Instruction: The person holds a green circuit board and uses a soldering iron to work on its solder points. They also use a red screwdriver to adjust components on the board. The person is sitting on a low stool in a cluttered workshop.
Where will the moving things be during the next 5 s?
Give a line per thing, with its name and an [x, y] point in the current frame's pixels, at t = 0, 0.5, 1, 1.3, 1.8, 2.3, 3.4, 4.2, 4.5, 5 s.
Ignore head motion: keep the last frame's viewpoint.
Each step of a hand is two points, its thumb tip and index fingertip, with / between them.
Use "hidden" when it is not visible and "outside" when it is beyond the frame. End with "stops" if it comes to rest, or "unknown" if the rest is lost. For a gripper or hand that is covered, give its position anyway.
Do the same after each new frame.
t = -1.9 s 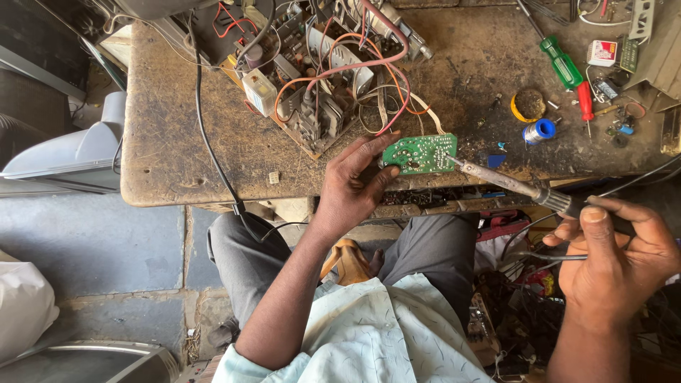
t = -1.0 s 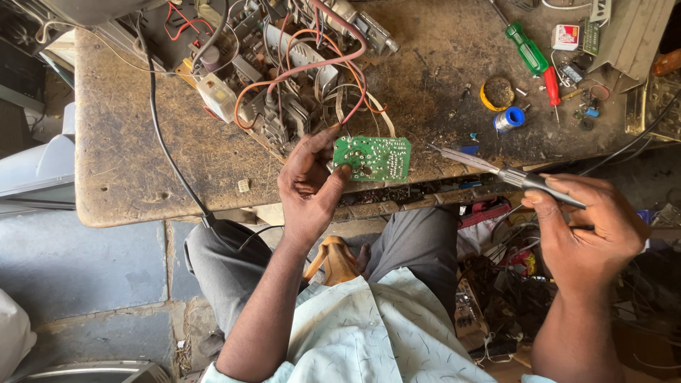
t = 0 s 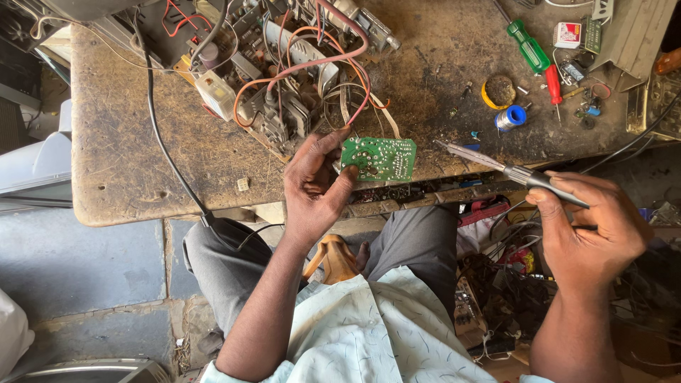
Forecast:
green circuit board: [378, 159] [383, 159] stops
soldering iron: [516, 173] [513, 174] [512, 173] [551, 174] [497, 185] [489, 184] [453, 225] [456, 213] stops
left hand: [352, 170]/[347, 132] [357, 173]/[354, 136] [366, 173]/[364, 132] [369, 174]/[370, 136] [374, 178]/[377, 141] stops
right hand: [540, 185]/[559, 176] [534, 185]/[552, 178] [541, 180]/[556, 172] [587, 183]/[597, 181] [537, 186]/[533, 191] [529, 184]/[525, 189] [471, 261]/[466, 260] [474, 245]/[476, 245] [478, 239]/[483, 239] [473, 239]/[480, 240]

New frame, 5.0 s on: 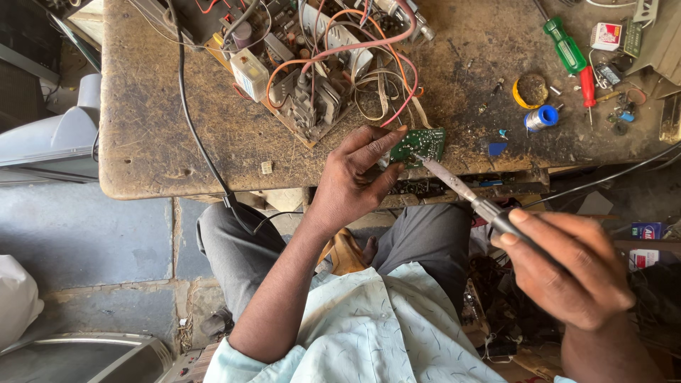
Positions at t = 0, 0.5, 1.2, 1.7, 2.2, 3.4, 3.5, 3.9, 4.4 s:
soldering iron: [486, 210] [509, 205] [579, 194] [556, 188] [553, 184] [546, 179] [547, 179] [577, 185] [533, 192]
left hand: [401, 169]/[404, 128] [399, 168]/[403, 128] [390, 165]/[388, 122] [387, 167]/[393, 126] [388, 165]/[394, 125] [389, 165]/[394, 124] [392, 165]/[394, 124] stops
right hand: [497, 236]/[506, 238] [524, 222]/[550, 220] [617, 208]/[625, 208] [578, 203]/[599, 198] [570, 198]/[593, 197] [563, 191]/[585, 192] [566, 190]/[586, 194] [613, 203]/[623, 203] [572, 203]/[570, 207]

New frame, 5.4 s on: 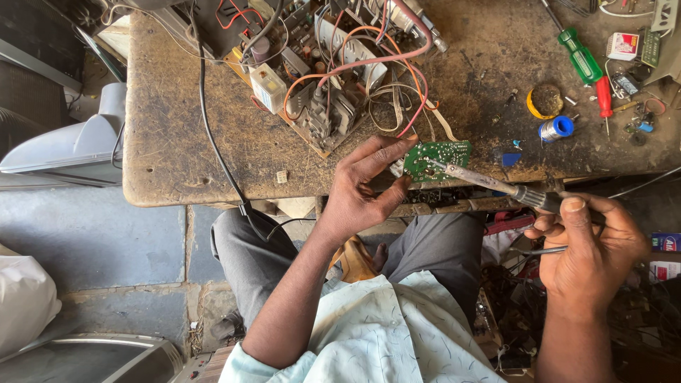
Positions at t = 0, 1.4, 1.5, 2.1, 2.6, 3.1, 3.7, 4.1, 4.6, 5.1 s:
green circuit board: [435, 161] [431, 162] [430, 161] [431, 163] [432, 163] [433, 162] [437, 159] [437, 156] [424, 141] [424, 138]
soldering iron: [527, 196] [541, 174] [542, 173] [513, 194] [509, 206] [513, 226] [613, 214] [588, 211] [582, 200] [560, 187]
left hand: [406, 183]/[413, 139] [404, 181]/[418, 144] [404, 181]/[418, 144] [404, 185]/[418, 148] [402, 184]/[417, 146] [403, 181]/[414, 144] [406, 175]/[417, 140] [401, 181]/[413, 142] [388, 173]/[388, 128] [390, 173]/[386, 127]
right hand: [569, 204]/[568, 208] [579, 178]/[590, 171] [582, 179]/[603, 165] [522, 217]/[555, 195] [525, 240]/[548, 226] [546, 253]/[567, 246] [656, 241]/[649, 241] [627, 225]/[622, 232] [611, 212]/[633, 209] [580, 204]/[598, 202]

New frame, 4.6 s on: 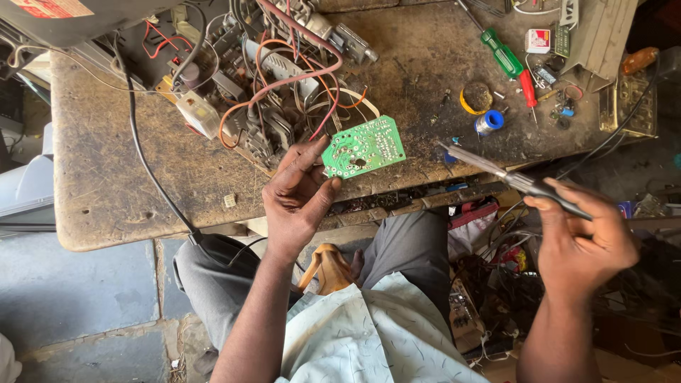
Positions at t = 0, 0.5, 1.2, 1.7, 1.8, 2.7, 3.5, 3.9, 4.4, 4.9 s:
green circuit board: [363, 148] [362, 145] [361, 142] [361, 141] [361, 141] [367, 143] [374, 147] [374, 148] [375, 153] [374, 156]
soldering iron: [519, 182] [499, 172] [474, 164] [472, 167] [466, 173] [494, 184] [472, 189] [468, 189] [471, 185] [445, 203]
left hand: [335, 184]/[326, 140] [337, 184]/[323, 141] [336, 182]/[322, 139] [338, 181]/[323, 139] [339, 181]/[322, 138] [350, 183]/[333, 143] [364, 190]/[351, 151] [364, 190]/[352, 152] [360, 189]/[358, 158] [361, 191]/[361, 158]
right hand: [545, 190]/[564, 185] [520, 186]/[534, 181] [491, 174]/[511, 171] [489, 176]/[508, 176] [486, 182]/[507, 181] [532, 188]/[540, 187] [509, 185]/[506, 190] [503, 186]/[499, 191] [499, 190]/[511, 182] [463, 231]/[473, 218]

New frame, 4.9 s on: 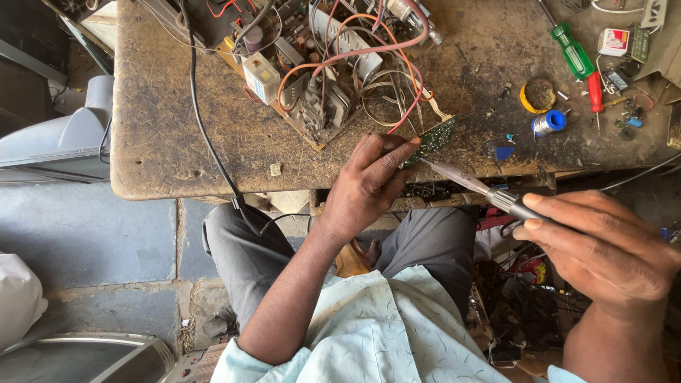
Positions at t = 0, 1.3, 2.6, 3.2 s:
soldering iron: [502, 199] [470, 232] [494, 230] [625, 206]
left hand: [409, 176]/[417, 141] [408, 173]/[414, 133] [408, 171]/[412, 130] [404, 173]/[406, 130]
right hand: [517, 230]/[532, 218] [481, 272]/[475, 268] [506, 255]/[516, 257] [650, 241]/[651, 233]

